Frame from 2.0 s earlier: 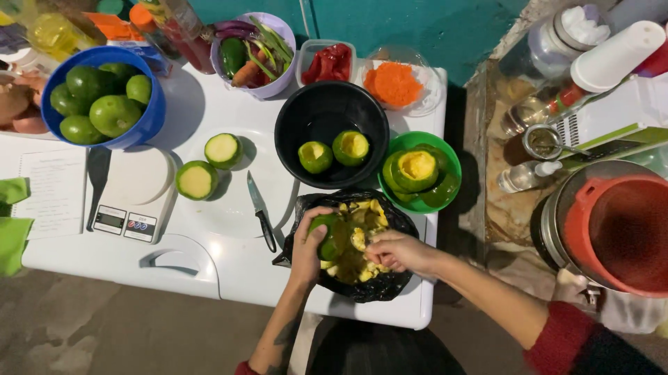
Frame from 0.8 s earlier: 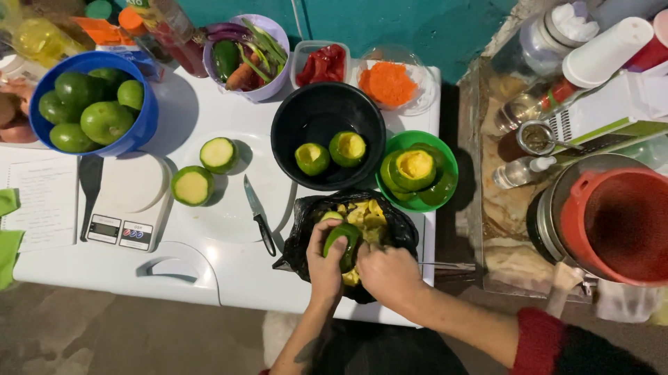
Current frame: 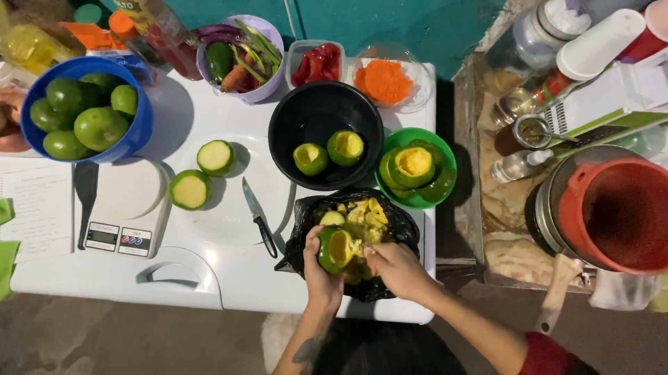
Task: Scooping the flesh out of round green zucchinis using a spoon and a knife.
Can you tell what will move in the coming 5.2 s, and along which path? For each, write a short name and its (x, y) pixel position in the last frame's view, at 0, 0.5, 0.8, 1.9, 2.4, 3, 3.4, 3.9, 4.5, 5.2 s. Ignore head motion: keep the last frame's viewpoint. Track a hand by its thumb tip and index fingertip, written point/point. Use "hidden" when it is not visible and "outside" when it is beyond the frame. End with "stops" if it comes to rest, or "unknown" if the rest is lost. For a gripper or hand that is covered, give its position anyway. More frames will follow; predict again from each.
round green zucchini: (335, 249) (325, 254) (327, 252) (339, 257) (309, 153) (324, 122) stops
round green zucchini: (215, 157) (215, 157) (215, 157) (215, 157) (215, 157) (215, 157) (245, 157) (244, 150) (352, 243) (366, 250)
metal spoon: (374, 251) (400, 247) (380, 245) (389, 237) (381, 241) (388, 245) (396, 254) (391, 237) (396, 285) (396, 245)
left hand: (314, 240)/(323, 228) (302, 243)/(325, 233) (304, 242)/(322, 224) (316, 242)/(334, 231) (311, 142)/(297, 139) (299, 120)/(291, 98) (254, 166)/(226, 136) (256, 164)/(228, 145) (328, 227)/(346, 225) (352, 228)/(370, 235)
right hand: (367, 249)/(374, 265) (374, 244)/(397, 245) (368, 246)/(379, 245) (380, 239)/(387, 240) (369, 241)/(381, 238) (381, 248)/(386, 245) (393, 255)/(398, 257) (378, 232)/(380, 233) (392, 286)/(394, 285) (396, 259)/(393, 246)

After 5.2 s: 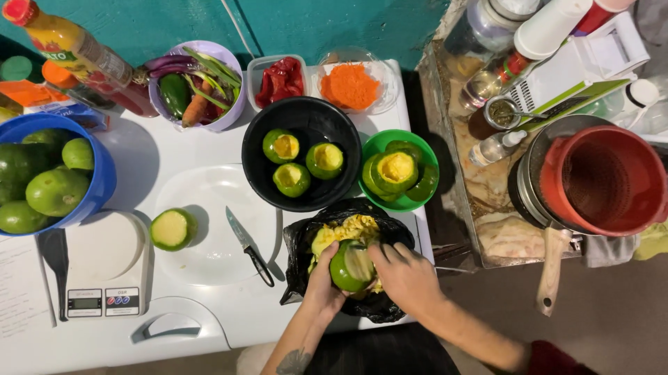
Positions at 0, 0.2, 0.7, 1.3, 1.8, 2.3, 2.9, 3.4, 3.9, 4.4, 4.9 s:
round green zucchini: (352, 267) (353, 274) (353, 271) (350, 275) (351, 265) (347, 273) (338, 270) (322, 272) (341, 277) (347, 274) (342, 268)
metal spoon: (381, 253) (379, 261) (377, 261) (402, 259) (380, 267) (396, 269) (368, 291) (367, 261) (400, 257) (402, 269) (400, 279)
left hand: (334, 242)/(354, 245) (344, 246)/(362, 249) (347, 255)/(357, 241) (344, 243)/(359, 252) (342, 254)/(351, 238) (340, 250)/(353, 243) (338, 259)/(334, 245) (298, 255)/(313, 244) (325, 248)/(339, 242) (343, 258)/(342, 245) (345, 260)/(341, 242)
right hand: (383, 267)/(379, 255) (381, 273)/(372, 256) (371, 261)/(374, 264) (382, 280)/(369, 262) (370, 267)/(372, 269) (380, 280)/(372, 266) (362, 285)/(364, 299) (373, 271)/(373, 267) (357, 269)/(351, 256) (368, 273)/(369, 266) (364, 272)/(366, 273)

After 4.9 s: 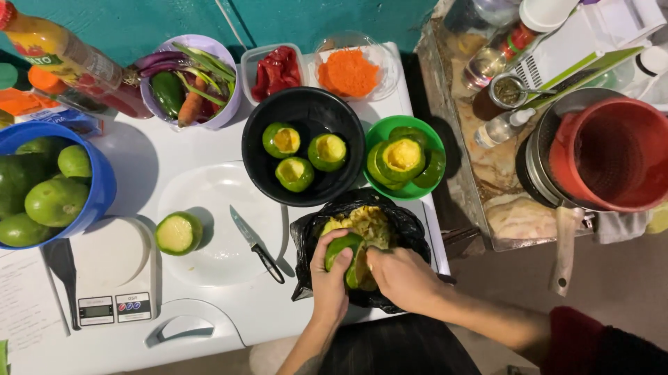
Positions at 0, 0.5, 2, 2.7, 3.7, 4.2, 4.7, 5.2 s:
round green zucchini: (349, 260) (347, 258) (343, 258) (338, 262) (333, 254) (344, 259) (344, 258) (318, 256)
metal spoon: (407, 267) (384, 280) (382, 286) (390, 309) (388, 242) (398, 243) (375, 268) (399, 268)
left hand: (351, 251)/(346, 234) (347, 271)/(345, 234) (355, 275)/(348, 242) (348, 260)/(341, 239) (312, 229)/(326, 228) (333, 233)/(338, 227) (333, 237)/(338, 229) (299, 238)/(308, 230)
right hand: (371, 262)/(373, 263) (365, 276)/(374, 288) (367, 279)/(372, 294) (362, 280)/(369, 286) (366, 258)/(355, 243) (371, 253)/(368, 249) (364, 271)/(365, 276) (380, 259)/(380, 268)

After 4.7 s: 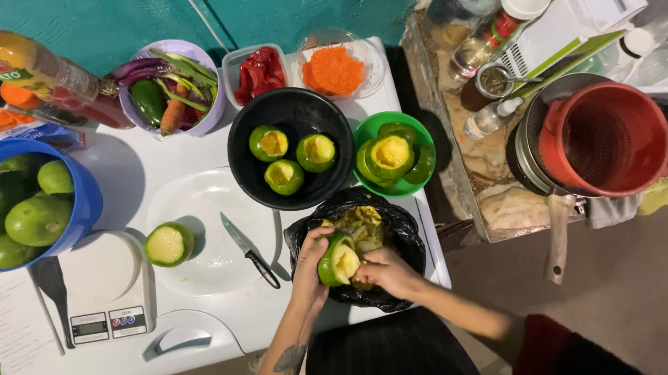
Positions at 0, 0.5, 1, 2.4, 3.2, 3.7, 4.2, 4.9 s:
round green zucchini: (338, 260) (312, 260) (313, 257) (330, 257) (330, 244) (290, 242) (290, 231) (298, 168)
metal spoon: (371, 268) (395, 266) (367, 255) (390, 251) (361, 262) (386, 243) (379, 230) (376, 243)
left hand: (325, 240)/(331, 231) (292, 242)/(301, 234) (287, 237)/(305, 225) (310, 238)/(319, 230) (331, 237)/(334, 222) (260, 231)/(278, 215) (282, 238)/(289, 216) (308, 155)/(260, 127)
right hand: (359, 272)/(361, 277) (375, 259)/(376, 267) (358, 269)/(352, 260) (365, 260)/(356, 247) (349, 268)/(357, 272) (386, 251)/(384, 248) (378, 241)/(379, 235) (369, 249)/(371, 245)

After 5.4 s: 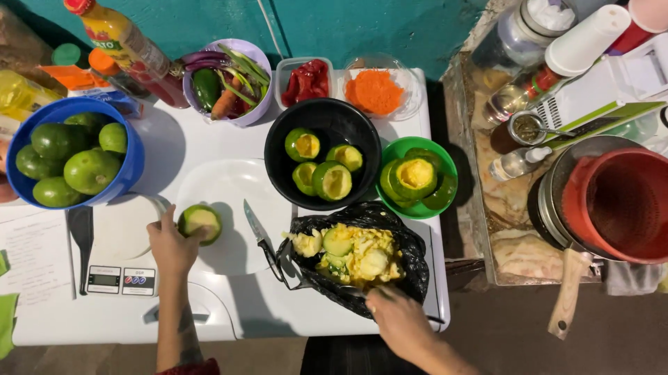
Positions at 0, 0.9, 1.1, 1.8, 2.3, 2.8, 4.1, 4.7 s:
round green zucchini: (199, 224) (345, 267) (353, 266) (359, 280) (363, 280) (362, 294) (359, 291) (332, 285)
metal spoon: (386, 298) (384, 265) (385, 262) (398, 261) (403, 269) (400, 268) (392, 293) (379, 290)
left hand: (207, 227)/(176, 208) (318, 255)/(342, 246) (331, 259)/(350, 250) (341, 247)/(370, 257) (350, 256)/(361, 244) (358, 261)/(377, 251) (361, 293)/(349, 266) (327, 274)/(327, 257)
right hand: (376, 306)/(374, 306) (372, 268)/(375, 258) (378, 274)/(381, 261) (393, 273)/(380, 257) (384, 268)/(388, 271) (388, 290)/(388, 279) (378, 291)/(384, 309) (374, 295)/(377, 296)

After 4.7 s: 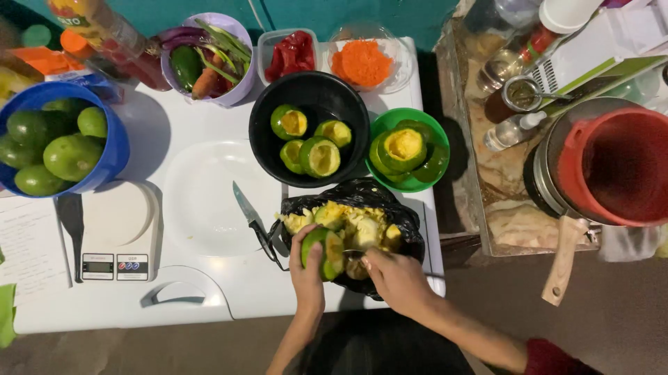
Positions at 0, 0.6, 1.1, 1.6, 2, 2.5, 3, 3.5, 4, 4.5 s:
round green zucchini: (323, 253) (342, 254) (341, 254) (344, 252) (339, 253) (345, 256) (341, 247) (332, 247) (322, 242) (327, 248)
metal spoon: (371, 256) (402, 257) (374, 264) (399, 262) (373, 274) (395, 252) (372, 262) (381, 298) (377, 290) (380, 235)
left hand: (318, 244)/(317, 227) (341, 237)/(345, 225) (350, 273)/(332, 233) (334, 235)/(343, 221) (339, 261)/(338, 228) (337, 232)/(352, 223) (337, 238)/(340, 225) (336, 243)/(336, 228) (318, 231)/(320, 221) (310, 225)/(324, 218)
right hand: (366, 261)/(369, 262) (366, 251)/(369, 251) (363, 267)/(369, 278) (362, 257)/(366, 256) (357, 268)/(365, 280) (369, 260)/(373, 259) (360, 262)/(365, 273) (353, 263)/(358, 275) (359, 256)/(359, 271) (353, 248)/(348, 235)

